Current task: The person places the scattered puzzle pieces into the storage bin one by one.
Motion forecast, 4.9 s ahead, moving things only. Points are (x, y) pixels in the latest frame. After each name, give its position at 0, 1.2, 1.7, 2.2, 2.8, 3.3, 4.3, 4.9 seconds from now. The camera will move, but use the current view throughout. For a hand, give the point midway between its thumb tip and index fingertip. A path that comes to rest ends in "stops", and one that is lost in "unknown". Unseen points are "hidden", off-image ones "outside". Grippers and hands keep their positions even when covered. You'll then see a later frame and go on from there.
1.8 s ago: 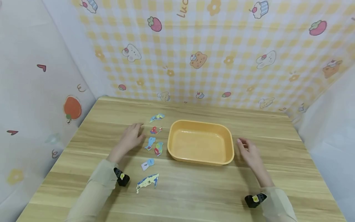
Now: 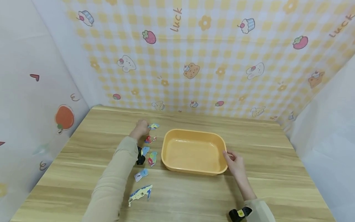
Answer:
small blue and yellow puzzle piece: (154, 126) (151, 128) (150, 128) (150, 128) (149, 128) (148, 127) (144, 125) (143, 124)
left hand: (147, 130) (144, 129) (142, 129) (142, 129) (141, 128) (140, 128) (136, 126) (135, 125)

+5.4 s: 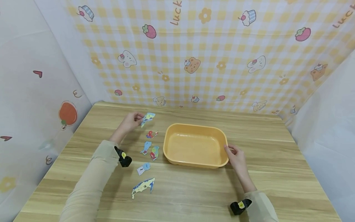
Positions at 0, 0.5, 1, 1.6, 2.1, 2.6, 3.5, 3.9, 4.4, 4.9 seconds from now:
small blue and yellow puzzle piece: (148, 118) (152, 117) (157, 116) (165, 115) (176, 116) (188, 119) (203, 129) (209, 134) (209, 140) (208, 140)
left hand: (140, 119) (144, 118) (149, 117) (158, 116) (169, 117) (182, 119) (197, 128) (203, 132) (205, 137) (204, 137)

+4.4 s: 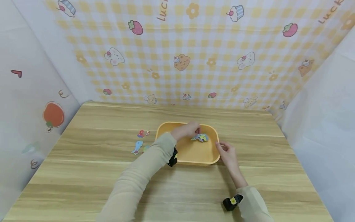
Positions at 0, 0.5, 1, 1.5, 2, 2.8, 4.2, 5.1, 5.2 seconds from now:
left hand: (197, 135) (197, 135) (196, 133) (187, 124) (171, 120) (148, 124) (138, 135) stops

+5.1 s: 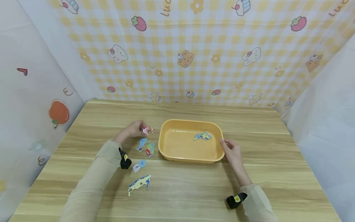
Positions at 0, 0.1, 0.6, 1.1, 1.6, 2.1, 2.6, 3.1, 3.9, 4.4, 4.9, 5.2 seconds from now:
red and purple puzzle piece: (146, 130) (146, 130) (146, 130) (146, 130) (145, 128) (145, 125) (148, 122) (151, 119) (164, 116) (176, 117) (187, 126) (190, 128)
left hand: (143, 133) (142, 133) (141, 132) (141, 132) (140, 130) (141, 127) (142, 123) (146, 120) (161, 117) (172, 119) (183, 127) (186, 128)

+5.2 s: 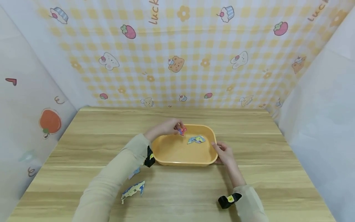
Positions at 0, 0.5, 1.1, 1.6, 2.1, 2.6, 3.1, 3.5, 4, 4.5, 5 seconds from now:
red and purple puzzle piece: (183, 131) (183, 135) (184, 139) stops
left hand: (179, 132) (179, 136) (181, 138) (178, 138) (174, 128) (154, 120) (144, 130) (143, 135) stops

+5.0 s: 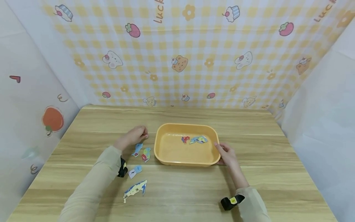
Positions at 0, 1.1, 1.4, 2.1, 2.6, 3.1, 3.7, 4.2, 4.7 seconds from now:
tiny white and brown puzzle piece: (146, 136) (148, 128) (150, 127) (157, 129) (165, 130) (172, 131) (178, 135) hidden hidden
left hand: (144, 137) (148, 130) (151, 129) (160, 130) (167, 130) (173, 133) (174, 137) stops

